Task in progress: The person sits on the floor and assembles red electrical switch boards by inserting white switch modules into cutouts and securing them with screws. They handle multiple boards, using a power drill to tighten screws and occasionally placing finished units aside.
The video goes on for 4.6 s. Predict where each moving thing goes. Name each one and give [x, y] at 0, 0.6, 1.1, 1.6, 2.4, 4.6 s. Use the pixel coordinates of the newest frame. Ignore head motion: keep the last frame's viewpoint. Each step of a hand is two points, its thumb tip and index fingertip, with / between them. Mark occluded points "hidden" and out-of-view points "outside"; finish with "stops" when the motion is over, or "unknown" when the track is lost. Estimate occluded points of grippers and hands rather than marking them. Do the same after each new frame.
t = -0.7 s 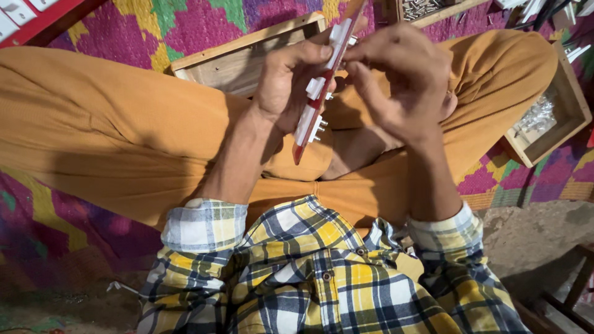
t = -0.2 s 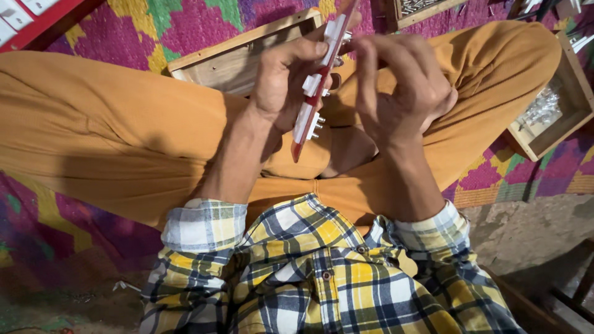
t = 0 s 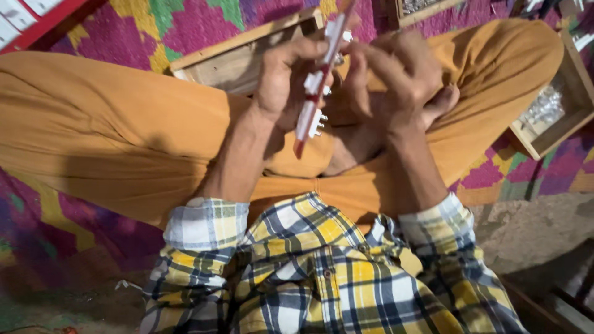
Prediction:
red switch board with white modules: [323, 71] [326, 72] [324, 73] [330, 77] [330, 77] [317, 15]
left hand: [317, 49]/[347, 29] [313, 52]/[337, 35] [319, 46]/[346, 26] [328, 48]/[344, 60] [322, 54]/[346, 55] [324, 42]/outside
right hand: [360, 47]/[357, 38] [345, 63]/[347, 46] [358, 65]/[357, 52] [363, 68]/[368, 52] [372, 63]/[368, 52] outside

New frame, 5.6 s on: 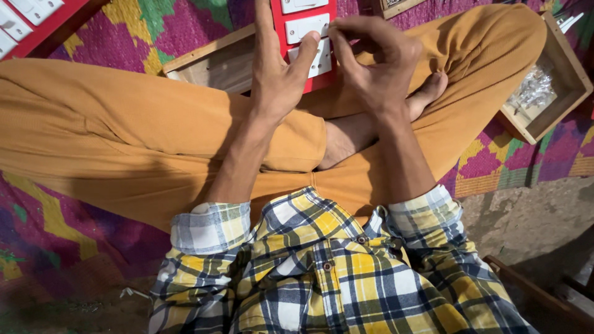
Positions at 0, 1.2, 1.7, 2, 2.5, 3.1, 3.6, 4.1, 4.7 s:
red switch board with white modules: [304, 14] [298, 43] [309, 48] [308, 46] [306, 45] [304, 43] [306, 42] [303, 14] [281, 7]
left hand: [313, 36]/outside [287, 36]/[324, 23] [293, 38]/[327, 45] [293, 39]/[326, 42] [291, 36]/[329, 37] [288, 32]/[323, 36] [288, 24]/[327, 31] [303, 47]/[297, 7] [306, 47]/outside

